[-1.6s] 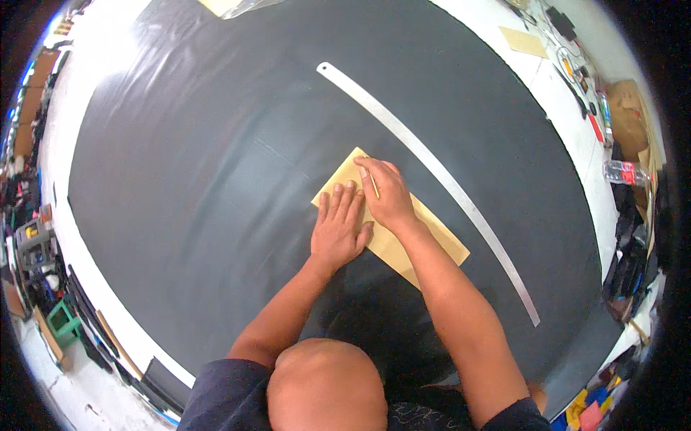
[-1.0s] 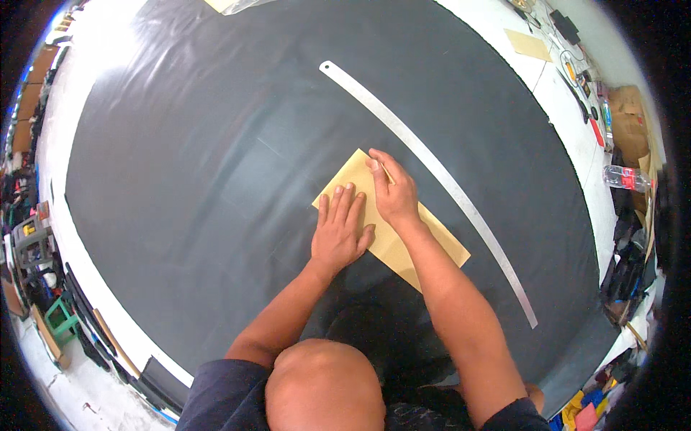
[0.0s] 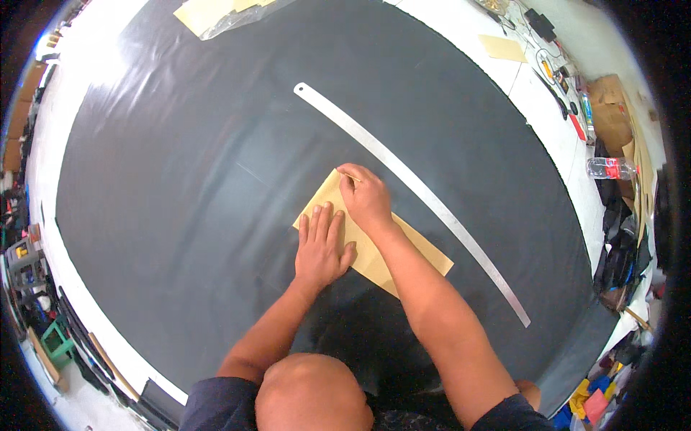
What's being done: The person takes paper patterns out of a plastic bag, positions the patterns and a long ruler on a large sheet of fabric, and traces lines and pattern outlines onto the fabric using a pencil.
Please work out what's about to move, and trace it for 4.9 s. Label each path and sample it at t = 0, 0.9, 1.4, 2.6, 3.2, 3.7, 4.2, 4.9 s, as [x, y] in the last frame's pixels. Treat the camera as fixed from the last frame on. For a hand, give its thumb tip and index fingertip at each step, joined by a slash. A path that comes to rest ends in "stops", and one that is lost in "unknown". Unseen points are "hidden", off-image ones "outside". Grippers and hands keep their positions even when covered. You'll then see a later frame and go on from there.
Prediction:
tan rectangular paper pattern: [371, 237] [410, 200] [410, 188] [410, 185] [411, 184] [432, 174] [442, 151] [442, 148]
long steel ruler: [430, 199] [501, 209] [509, 200] [509, 200] [509, 200] [513, 210] [515, 206] [517, 200]
thin yellow pencil: [349, 176] [437, 199] [478, 212] [394, 121] [406, 122] [487, 181] [533, 227] [526, 216]
left hand: [353, 245]/[339, 211] [395, 196]/[379, 165] [397, 187]/[379, 152] [396, 193]/[377, 160] [399, 192]/[380, 159] [421, 173]/[404, 138] [434, 148]/[413, 113] [428, 147]/[415, 118]
right hand: [344, 174]/[343, 168] [495, 230]/[503, 215] [473, 210]/[482, 192] [383, 118]/[385, 118] [397, 118]/[396, 115] [504, 221]/[511, 209] [524, 223]/[534, 217] [516, 213]/[522, 206]

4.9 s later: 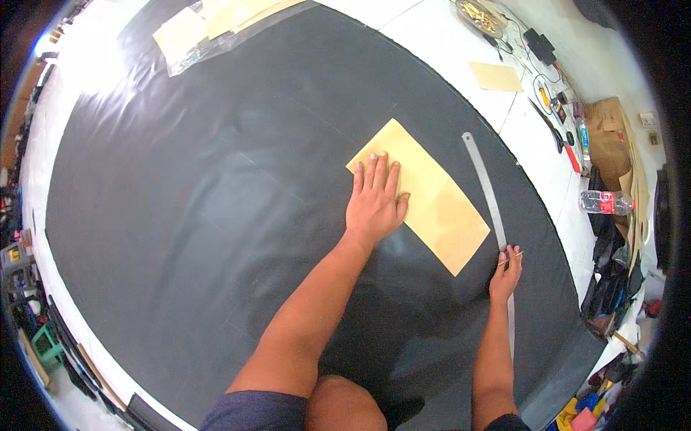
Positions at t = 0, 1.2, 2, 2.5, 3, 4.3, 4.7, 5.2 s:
tan rectangular paper pattern: [421, 196] [422, 187] [422, 188] [454, 158] [458, 155] [450, 165] [452, 161] [453, 159]
long steel ruler: [502, 242] [530, 256] stops
thin yellow pencil: [512, 258] [411, 117] [426, 141] [434, 155] [440, 144] [475, 241] [486, 234] [486, 232]
left hand: [406, 195]/[394, 162] [404, 192]/[390, 161] [405, 193]/[391, 162] [400, 192]/[401, 165] [415, 173]/[405, 150] [424, 168]/[416, 143] stops
right hand: [501, 255]/[508, 247] [404, 115]/[402, 114] [424, 143]/[419, 137] [431, 151]/[435, 134] [434, 149]/[437, 135] [454, 241]/[473, 230] [475, 230]/[485, 222] [472, 229]/[486, 220]

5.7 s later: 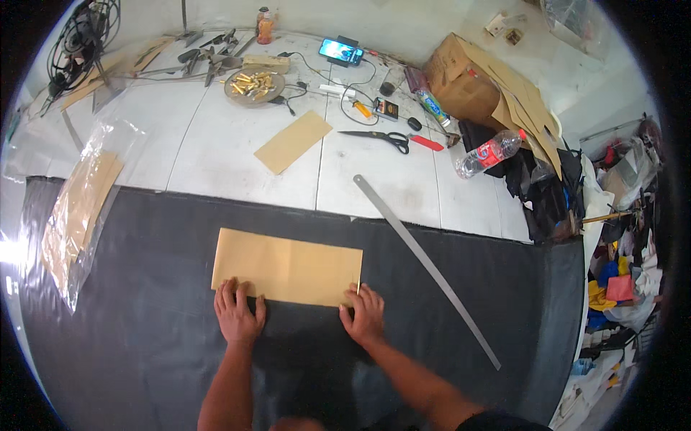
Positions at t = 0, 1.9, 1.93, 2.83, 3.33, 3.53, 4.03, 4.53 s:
tan rectangular paper pattern: [287, 268] [291, 298] [291, 298] [290, 296] [289, 295] [289, 295] [291, 271] [282, 258]
left hand: [258, 299]/[245, 285] [261, 323]/[244, 312] [260, 323]/[244, 312] [259, 323]/[242, 311] [258, 323]/[242, 310] [259, 322]/[242, 308] [267, 304]/[254, 289] [262, 294]/[246, 272]
right hand: [342, 308]/[349, 292] [344, 330]/[352, 316] stops

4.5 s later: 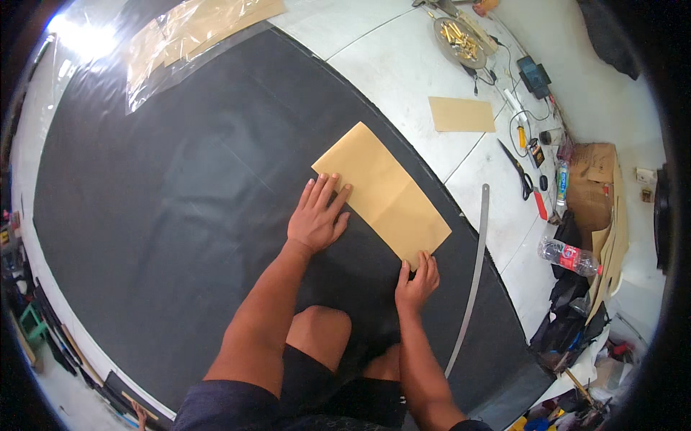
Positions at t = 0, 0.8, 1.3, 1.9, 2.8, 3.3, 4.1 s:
thin yellow pencil: hidden [432, 259] [386, 198] [347, 153] [368, 134] [379, 124] [441, 308]
right hand: [405, 265]/[423, 254] [409, 265]/[425, 254] [379, 195]/[392, 177] [338, 161]/[340, 146] [362, 129]/[362, 120] [374, 118]/[369, 120] [434, 306]/[440, 298]

